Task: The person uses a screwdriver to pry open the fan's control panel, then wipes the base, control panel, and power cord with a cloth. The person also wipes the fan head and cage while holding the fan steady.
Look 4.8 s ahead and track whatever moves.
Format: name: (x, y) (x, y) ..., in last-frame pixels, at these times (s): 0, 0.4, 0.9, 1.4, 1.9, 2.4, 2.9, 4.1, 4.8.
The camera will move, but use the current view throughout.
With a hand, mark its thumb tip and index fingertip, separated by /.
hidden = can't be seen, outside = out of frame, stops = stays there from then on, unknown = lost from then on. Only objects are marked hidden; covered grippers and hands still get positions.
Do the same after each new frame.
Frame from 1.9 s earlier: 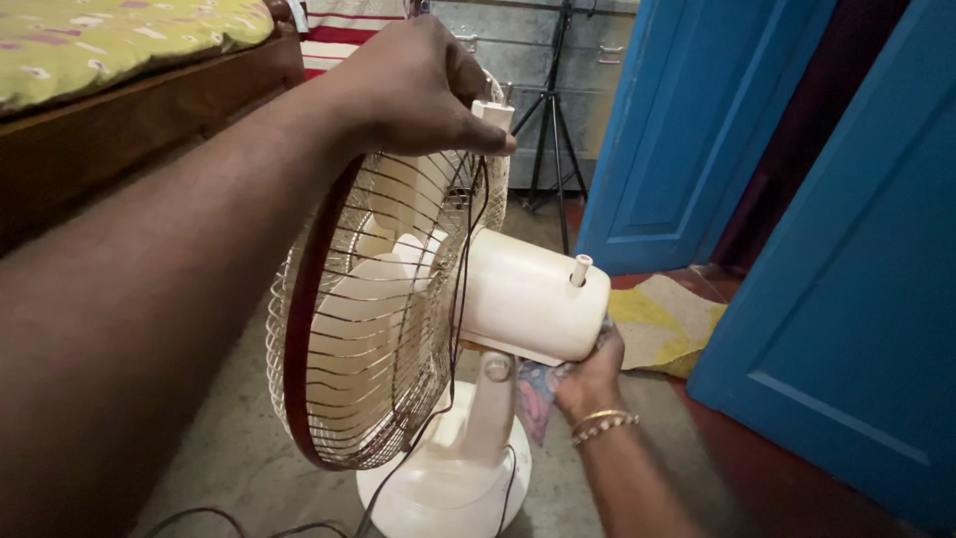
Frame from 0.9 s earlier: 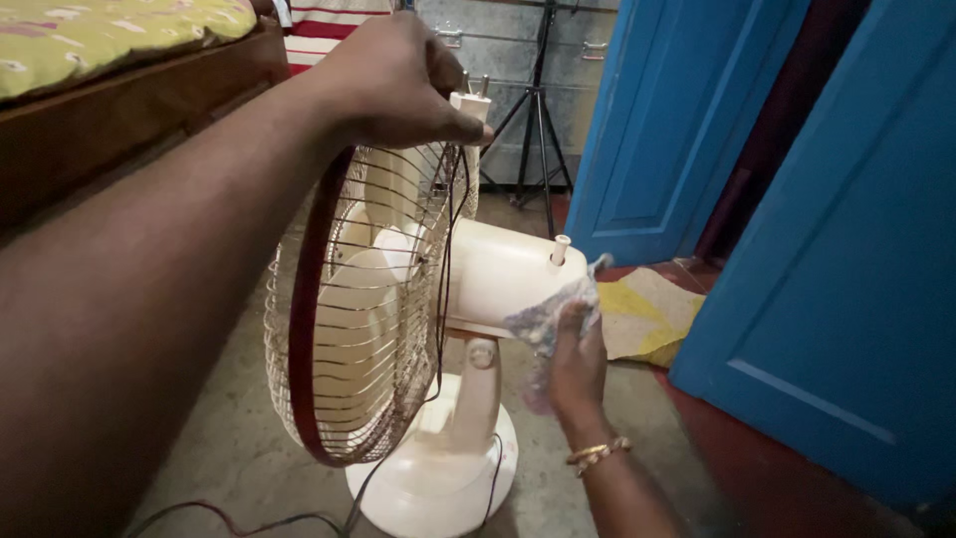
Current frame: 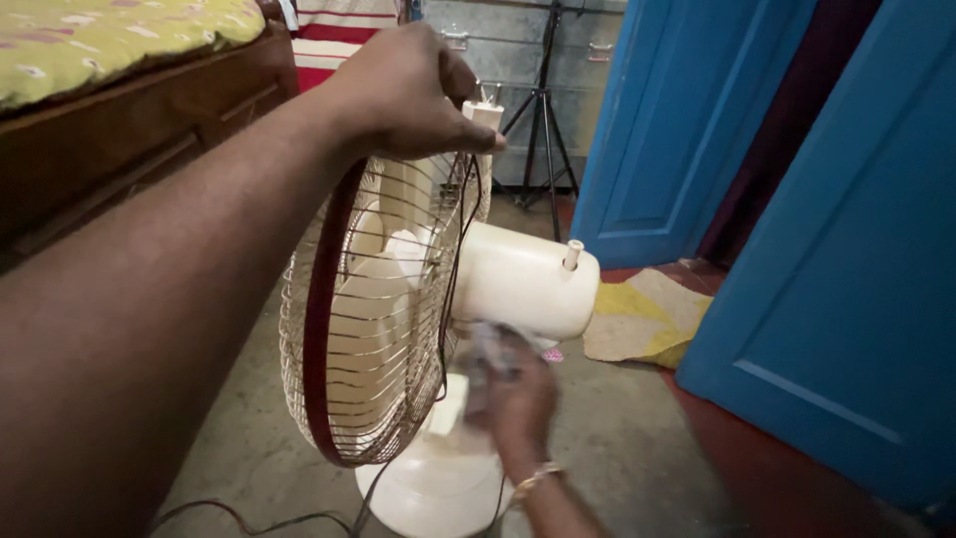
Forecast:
patterned blue and pink cloth: (490, 356) (604, 345) (571, 427) (559, 496) (558, 514) stops
dark power cord with white plug: (445, 321) (441, 326) (440, 327) (451, 332) (393, 469) (528, 412) (538, 426) (561, 393) (621, 378)
left hand: (488, 144)/(440, 121) (489, 143)/(437, 127) (485, 148)/(459, 110) (494, 152)/(469, 94) (578, 475)/(587, 462) (543, 453)/(523, 435) (533, 446)/(511, 452) (560, 401)/(525, 405) (584, 406)/(549, 419)
right hand: (487, 364)/(500, 337) (615, 339)/(627, 326) (583, 428)/(584, 427) (568, 499)/(584, 464) (601, 377)/(541, 398) (617, 405)/(618, 404) (657, 389)/(640, 368) (568, 416)/(563, 425) (579, 394)/(564, 418)

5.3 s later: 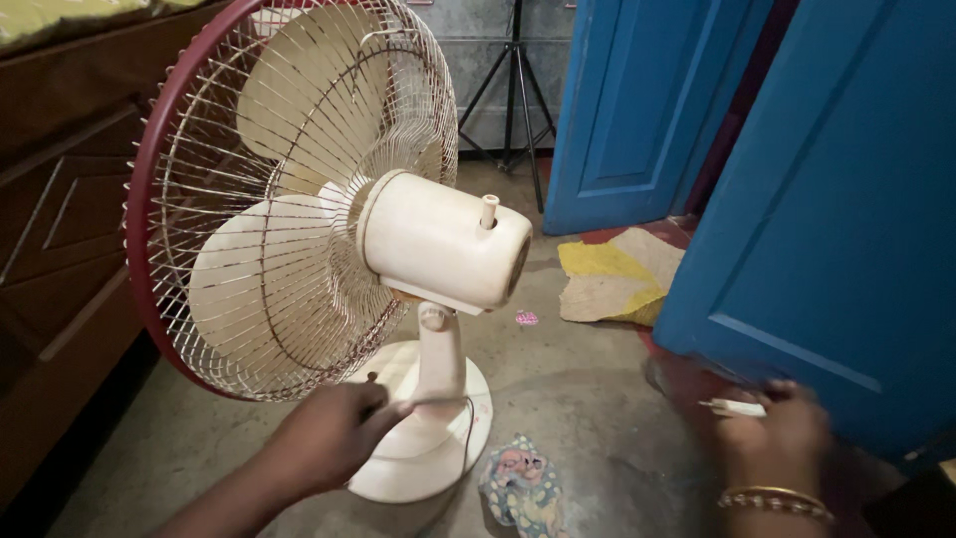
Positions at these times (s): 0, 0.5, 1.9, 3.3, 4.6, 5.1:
dark power cord with white plug: (441, 400) (537, 355) (575, 344) (494, 309) (474, 301) (469, 283)
left hand: (411, 407)/(366, 438) (518, 385)/(486, 394) (491, 329)/(480, 319) (471, 288)/(507, 205) (483, 293)/(486, 199) (475, 287)/(488, 199)
right hand: (800, 381)/(791, 377) (513, 370)/(496, 390) (588, 332)/(589, 362) (511, 299)/(509, 288) (502, 333)/(513, 332) (487, 197)/(497, 197)

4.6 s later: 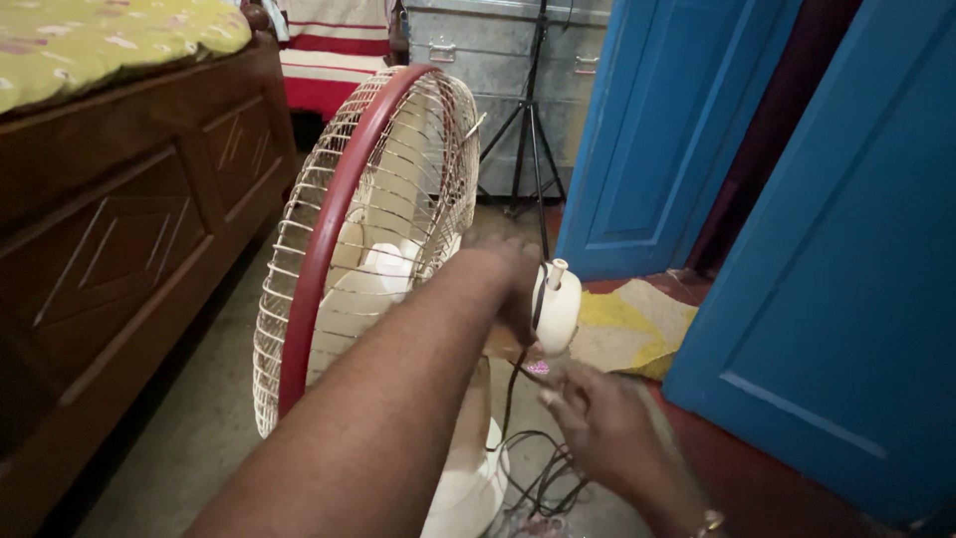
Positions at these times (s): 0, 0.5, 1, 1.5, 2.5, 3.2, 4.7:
dark power cord with white plug: (520, 363) (519, 347) (521, 351) (526, 339) (529, 333) (533, 328) (541, 326)
left hand: (531, 357)/(529, 263) (522, 350)/(530, 263) (520, 342)/(534, 261) (518, 332)/(537, 257) (522, 330)/(542, 262) (547, 286)/(550, 262) (560, 264)/(546, 270)
right hand: (549, 397)/(557, 395) (547, 269)/(554, 268) (560, 268)/(546, 267) (517, 368)/(515, 353) (547, 256)/(564, 253) (556, 261)/(551, 258) (562, 241)/(571, 251)

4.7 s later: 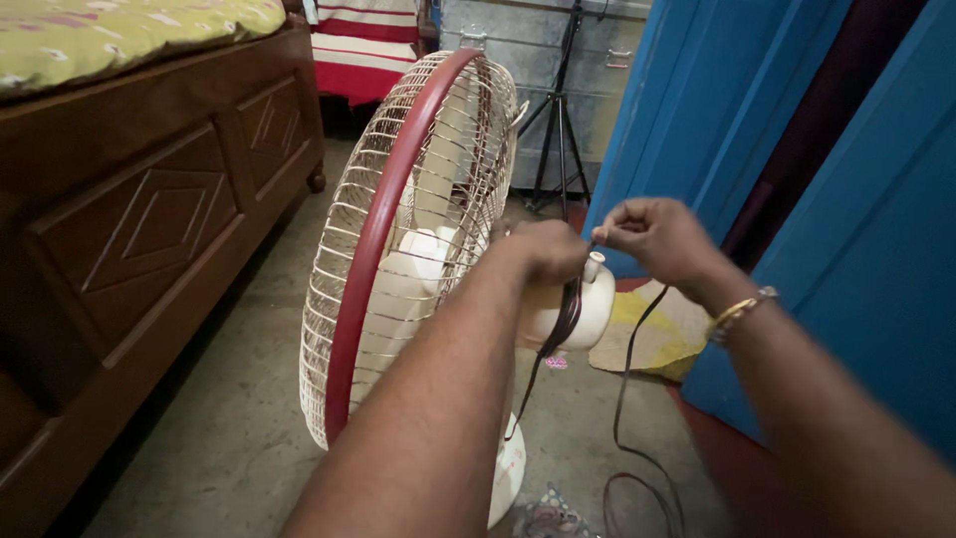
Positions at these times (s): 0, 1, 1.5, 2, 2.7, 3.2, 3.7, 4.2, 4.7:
left hand: (589, 256)/(572, 261) (577, 266)/(583, 253) (586, 252)/(566, 250) (590, 263)/(577, 266) (579, 275)/(578, 272) (583, 270)/(572, 268) (582, 273)/(576, 273) (584, 260)/(579, 252) (578, 271)/(593, 255)
right hand: (594, 233)/(601, 243) (535, 364)/(531, 357) (557, 351)/(577, 356) (590, 243)/(595, 249) (564, 297)/(558, 286) (541, 366)/(533, 366) (594, 294)/(596, 289) (582, 251)/(575, 249) (539, 360)/(535, 364)

